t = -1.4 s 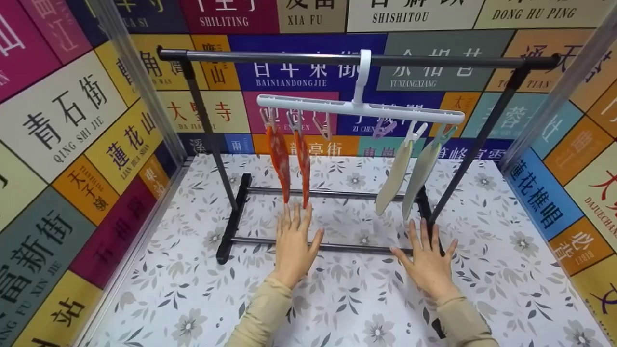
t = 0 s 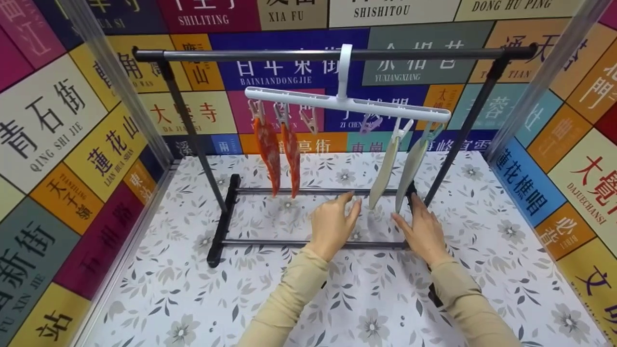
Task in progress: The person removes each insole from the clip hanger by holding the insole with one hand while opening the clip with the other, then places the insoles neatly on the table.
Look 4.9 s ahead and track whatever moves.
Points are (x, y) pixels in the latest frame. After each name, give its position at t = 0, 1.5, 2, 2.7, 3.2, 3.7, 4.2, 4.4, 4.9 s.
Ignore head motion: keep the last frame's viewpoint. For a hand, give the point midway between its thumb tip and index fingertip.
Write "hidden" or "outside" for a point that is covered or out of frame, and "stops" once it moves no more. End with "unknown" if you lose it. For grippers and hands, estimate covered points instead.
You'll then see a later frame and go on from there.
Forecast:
blue and beige insole: (412, 170) (417, 180) (418, 193) (415, 204) (415, 207) (415, 208) (414, 218) (423, 225) (439, 228)
left hand: (363, 192) (408, 175) (421, 167) (433, 155) (438, 156) (435, 157) (433, 156) (435, 157) (430, 152)
right hand: (409, 199) (419, 206) (421, 213) (421, 220) (421, 224) (421, 227) (423, 245) (425, 257) (436, 269)

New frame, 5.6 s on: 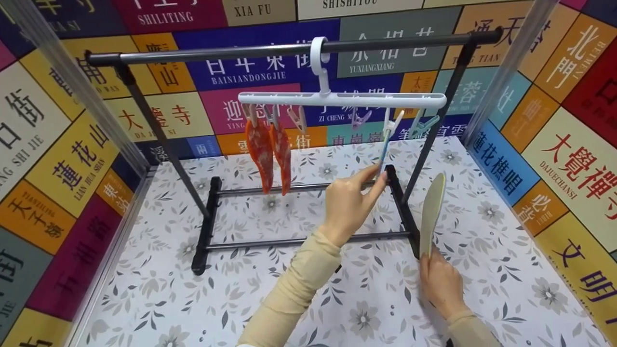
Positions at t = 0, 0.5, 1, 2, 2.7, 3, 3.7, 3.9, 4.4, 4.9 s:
blue and beige insole: (432, 215) (430, 217) (427, 217) (420, 207) (420, 204) (423, 211) stops
left hand: (388, 167) (360, 187) (341, 202) (329, 203) (329, 199) (325, 189) (333, 163) (340, 154) (352, 138) (361, 137)
right hand: (431, 251) (447, 236) (448, 228) (430, 215) (426, 212) (409, 209) (376, 199) (375, 192) (370, 180) (375, 180)

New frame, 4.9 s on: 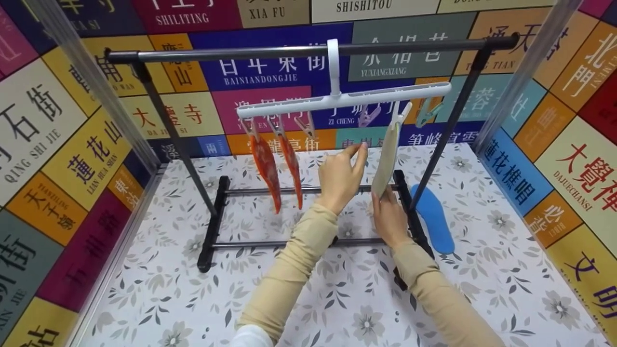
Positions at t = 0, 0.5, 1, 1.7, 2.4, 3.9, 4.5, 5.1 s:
blue and beige insole: (386, 161) (387, 170) (381, 189) (382, 195) (394, 208) (439, 216) (462, 218) (450, 208)
white clip hanger: (335, 100) (335, 100) (333, 100) (332, 101) (330, 98) (350, 97) stops
left hand: (371, 140) (385, 139) (401, 131) (401, 137) (399, 134) (364, 181) (345, 192) (330, 205)
right hand: (384, 185) (388, 194) (385, 204) (387, 212) (392, 246) (432, 262) (470, 259) (466, 239)

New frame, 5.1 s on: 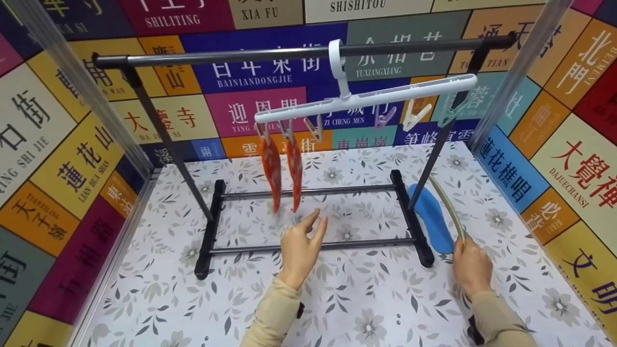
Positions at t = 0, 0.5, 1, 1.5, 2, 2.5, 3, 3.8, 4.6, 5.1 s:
blue and beige insole: (449, 208) (442, 209) (439, 212) (432, 215) (432, 215) (430, 212) (434, 223) stops
orange patterned insole: (295, 173) (295, 173) (295, 173) (295, 173) (295, 173) (295, 173) (295, 173) (295, 173) (295, 173) (284, 183)
left hand: (329, 209) (314, 216) (313, 218) (314, 218) (312, 219) (305, 213) (289, 189) (280, 167) (278, 139) (284, 136)
right hand: (465, 239) (461, 228) (456, 231) (445, 229) (441, 228) (437, 220) (399, 208) (339, 197) (311, 185) (315, 179)

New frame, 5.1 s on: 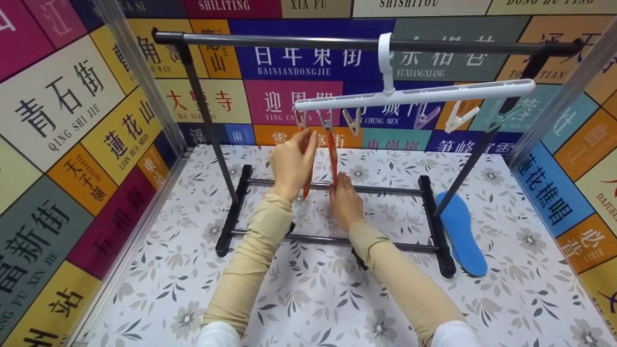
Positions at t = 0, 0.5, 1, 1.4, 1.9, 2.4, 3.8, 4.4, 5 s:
orange patterned insole: (333, 162) (336, 171) (340, 178) (343, 182) (341, 187) (352, 197) (416, 202) (430, 219) (473, 238)
left hand: (319, 127) (334, 131) (340, 133) (341, 134) (337, 135) (339, 135) (335, 163) (337, 201) (331, 216)
right hand: (342, 174) (344, 184) (348, 193) (350, 199) (351, 203) (364, 219) (420, 238) (447, 249) (496, 267)

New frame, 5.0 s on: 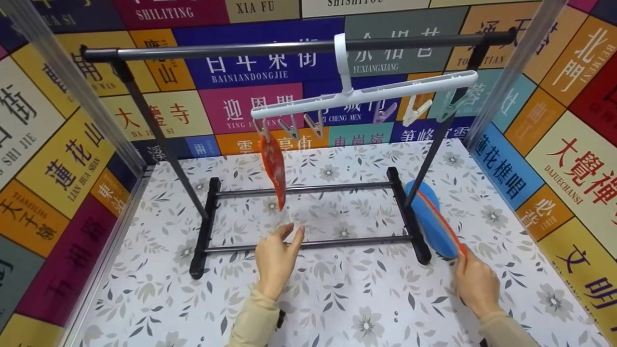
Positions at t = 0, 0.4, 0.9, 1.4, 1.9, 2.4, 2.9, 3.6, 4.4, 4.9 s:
orange patterned insole: (443, 224) (464, 221) (463, 218) (455, 212) (454, 208) (454, 208) (455, 209) (457, 216) stops
left hand: (305, 221) (303, 231) (294, 234) (289, 235) (286, 236) (287, 235) (281, 217) (261, 179) (252, 151) (250, 137)
right hand: (466, 247) (486, 243) (482, 241) (469, 230) (468, 221) (467, 218) (451, 213) (397, 203) (327, 191) (305, 188)

